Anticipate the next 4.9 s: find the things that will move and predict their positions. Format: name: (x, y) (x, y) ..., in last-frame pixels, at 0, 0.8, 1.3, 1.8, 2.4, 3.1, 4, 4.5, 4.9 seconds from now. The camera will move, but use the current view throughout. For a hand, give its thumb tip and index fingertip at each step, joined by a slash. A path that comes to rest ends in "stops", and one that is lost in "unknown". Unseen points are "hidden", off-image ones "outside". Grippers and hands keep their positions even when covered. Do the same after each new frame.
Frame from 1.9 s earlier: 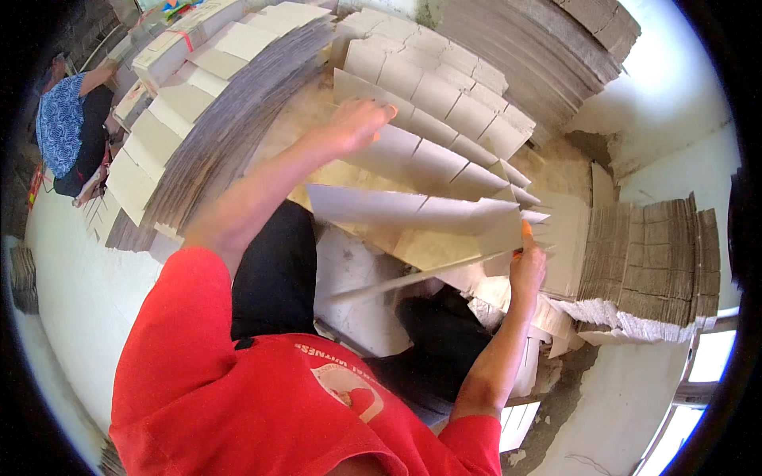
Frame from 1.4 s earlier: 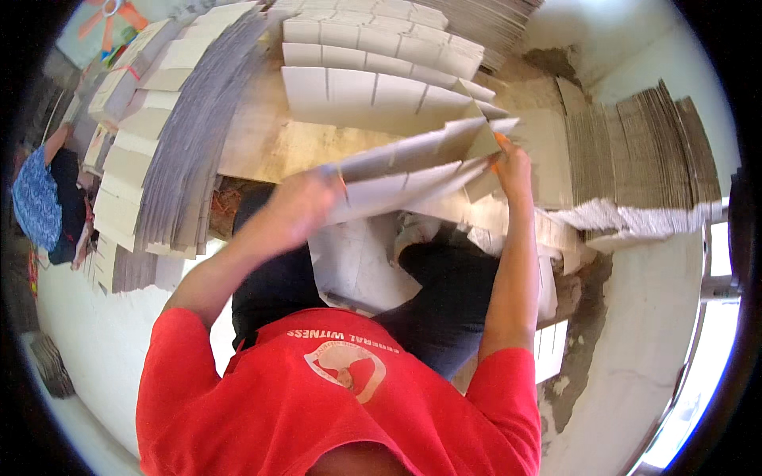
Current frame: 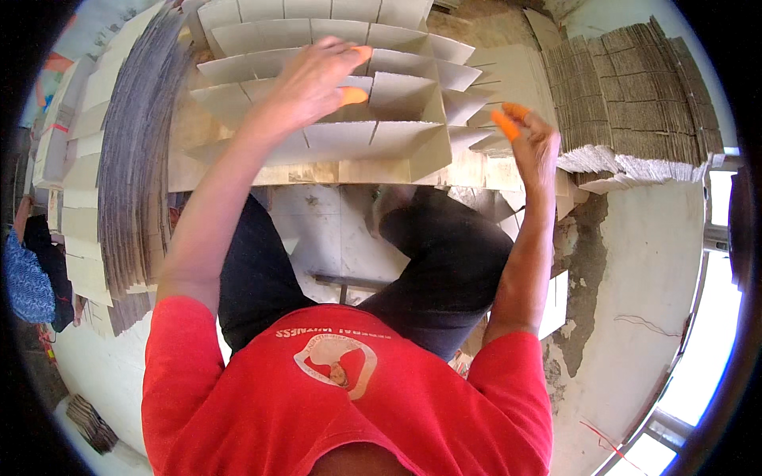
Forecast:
cardboard divider grid: (345, 101) (342, 90) (333, 100) (318, 100) (312, 93) (309, 105) (314, 101) (316, 90) (324, 91)
slotted cardboard sheet: (512, 89) (512, 89) (511, 92) (554, 57) (395, 70) (393, 69) (383, 70) (384, 58) (366, 63)
left hand: (356, 86)/(371, 54) (281, 15)/outside (210, 70)/(217, 52) (304, 142)/(309, 122) (333, 126)/(317, 126) (322, 73)/(324, 60) (319, 78)/(321, 73) (299, 50)/(303, 35) (309, 51)/(309, 44)
right hand: (499, 120)/(506, 102) (522, 123)/(555, 109) (532, 128)/(554, 121) (578, 96)/(585, 99) (493, 100)/(517, 46) (477, 113)/(504, 59) (463, 111)/(488, 57) (467, 112)/(484, 56) (451, 115)/(462, 55)

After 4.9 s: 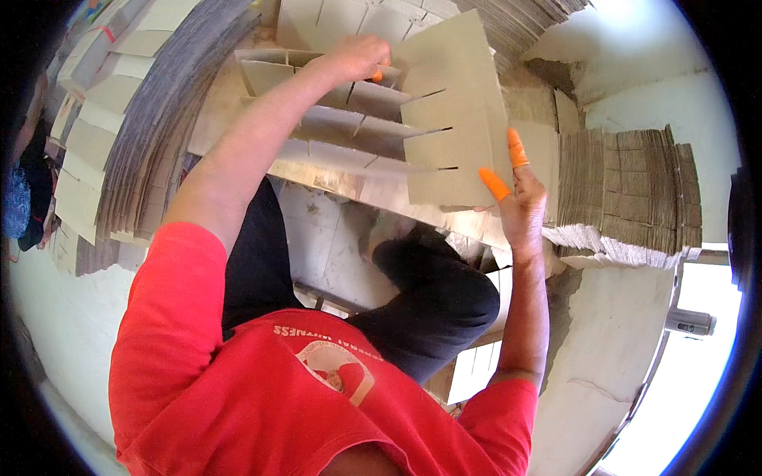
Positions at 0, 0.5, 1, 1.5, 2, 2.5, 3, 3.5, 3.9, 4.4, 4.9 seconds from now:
cardboard divider grid: (371, 113) (370, 112) (370, 114) (369, 111) (374, 113) (384, 115) (403, 125) (365, 120) (356, 114) (350, 112) (365, 118)
slotted cardboard sheet: (452, 113) (434, 109) (432, 112) (430, 115) (423, 123) (431, 142) (430, 141) (422, 139) hidden hidden hidden
slotted cardboard sheet: (538, 161) (538, 161) (538, 161) (538, 161) (538, 161) (538, 161) (529, 169) (554, 117) (423, 96) (399, 97) (379, 100)
left hand: (373, 72)/(375, 66) (377, 65)/(373, 62) (380, 68)/(385, 59) (389, 67)/(392, 54) (394, 148)/(396, 143) (411, 172)/(434, 130) (385, 169)/(409, 121) (320, 155)/(328, 123) (335, 143)/(335, 142) (336, 139)/(337, 132) (337, 134)/(339, 126)
right hand: (486, 172)/(513, 128) (460, 161)/(468, 110) (469, 165)/(473, 118) (451, 153)/(449, 105) (447, 168)/(446, 123) (529, 169)/(543, 160) (537, 206)/(552, 204) (576, 173)/(600, 145) (480, 151)/(508, 94) (456, 135)/(465, 86) (420, 133)/(412, 88)

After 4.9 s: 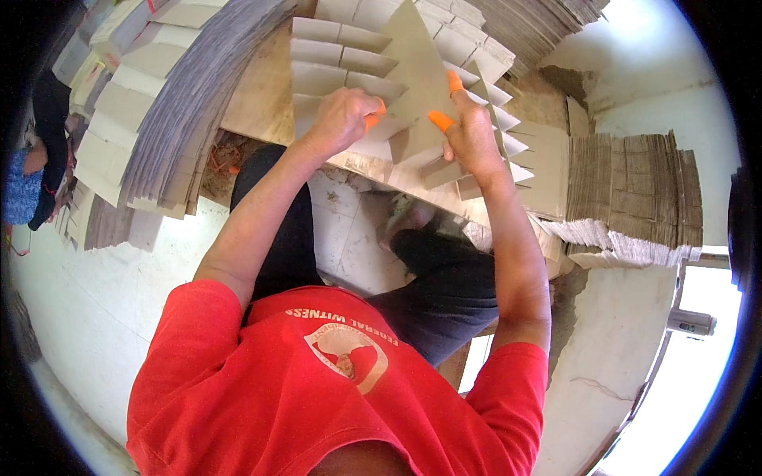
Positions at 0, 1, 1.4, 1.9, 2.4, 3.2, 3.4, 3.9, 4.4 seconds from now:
cardboard divider grid: (399, 107) (412, 108) (418, 108) (421, 107) (403, 107) (393, 116) (399, 111) (406, 105) (404, 103)
slotted cardboard sheet: hidden (468, 140) (461, 126) (465, 124) (461, 124) hidden hidden hidden (469, 114)
slotted cardboard sheet: (419, 89) (412, 120) (407, 116) (412, 110) (408, 115) hidden hidden hidden (421, 101)
slotted cardboard sheet: (544, 169) (544, 169) (533, 165) (534, 165) (571, 81) (390, 58) (382, 59) (369, 77) (359, 102)
left hand: (373, 119)/(376, 112) (366, 131)/(379, 101) (321, 143)/(322, 101) (323, 139)/(321, 100) (326, 136)/(325, 107) (333, 124)/(337, 113) (335, 123)/(337, 112) (337, 117)/(339, 108) (334, 123)/(339, 104)
right hand: (452, 122)/(446, 82) (514, 134)/(527, 126) (544, 194)/(556, 190) (546, 190)/(562, 190) (586, 132)/(614, 115) (433, 77)/(436, 31) (420, 73)/(422, 27) (389, 102)/(395, 47) (363, 134)/(367, 90)

